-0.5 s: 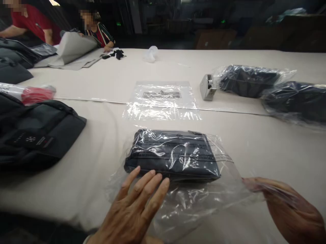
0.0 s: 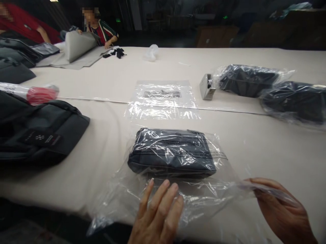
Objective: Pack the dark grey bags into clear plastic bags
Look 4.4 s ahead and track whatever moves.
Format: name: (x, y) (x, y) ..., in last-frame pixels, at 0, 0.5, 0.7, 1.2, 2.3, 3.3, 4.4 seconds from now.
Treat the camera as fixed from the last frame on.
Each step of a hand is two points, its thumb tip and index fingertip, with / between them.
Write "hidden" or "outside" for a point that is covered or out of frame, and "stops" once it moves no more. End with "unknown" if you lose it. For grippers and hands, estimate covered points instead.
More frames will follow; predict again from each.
clear plastic bag with printed warning: (172, 172) (174, 171) (175, 172) (173, 175) (175, 160) (175, 161) (173, 152)
left hand: (180, 221)/(184, 211) (160, 187)/(164, 174) (160, 191)/(164, 198) (174, 208)/(178, 214) (140, 174)/(137, 167) (130, 162)/(128, 172) (142, 148)/(135, 157)
right hand: (258, 190)/(255, 183) (277, 207)/(263, 207) (272, 206)/(262, 208) outside/(228, 203) (238, 169)/(229, 171) (232, 166)/(225, 169) (182, 199)/(173, 175)

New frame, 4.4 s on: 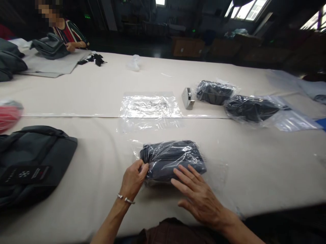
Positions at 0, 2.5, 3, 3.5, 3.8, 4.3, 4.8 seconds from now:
right hand: (186, 197)/(178, 181) (195, 114)/(195, 117) (195, 162)/(197, 157) (206, 157)/(190, 156) (204, 163)/(188, 159) (202, 163)/(187, 158) (203, 152)/(190, 152)

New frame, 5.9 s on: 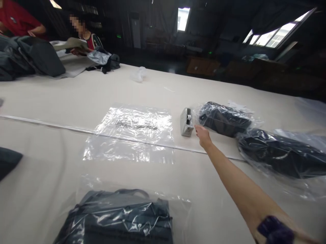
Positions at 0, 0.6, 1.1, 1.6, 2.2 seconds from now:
dark grey zippered bag: (117, 220) (117, 220) outside outside outside
clear plastic bag with printed warning: (122, 216) (122, 216) outside outside outside
right hand: (194, 124)/(194, 126) (195, 124)/(194, 126) (180, 138)/(180, 137) outside outside

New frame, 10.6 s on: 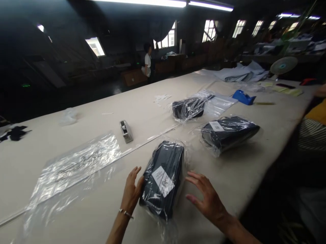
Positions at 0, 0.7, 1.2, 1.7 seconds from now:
dark grey zippered bag: (163, 178) (164, 174) (163, 175) (177, 160)
clear plastic bag with printed warning: (163, 180) (164, 177) (163, 176) (177, 160)
left hand: (141, 176)/(140, 168) (146, 190)/(143, 178) (141, 200)/(134, 194) (161, 163)/(160, 161)
right hand: (188, 196)/(186, 181) (172, 181)/(156, 171) (181, 151)/(178, 143) (212, 147)/(211, 140)

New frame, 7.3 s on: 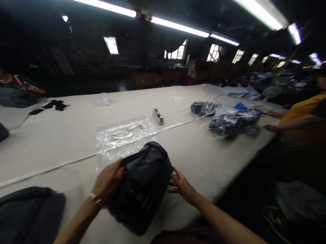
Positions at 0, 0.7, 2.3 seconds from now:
dark grey bag with carry handle: (140, 186) (149, 188) (155, 199)
left hand: (122, 167)/(123, 167) (132, 185)/(132, 181) (165, 206)/(171, 204)
right hand: (173, 173)/(172, 167) (164, 183)/(168, 169) unknown

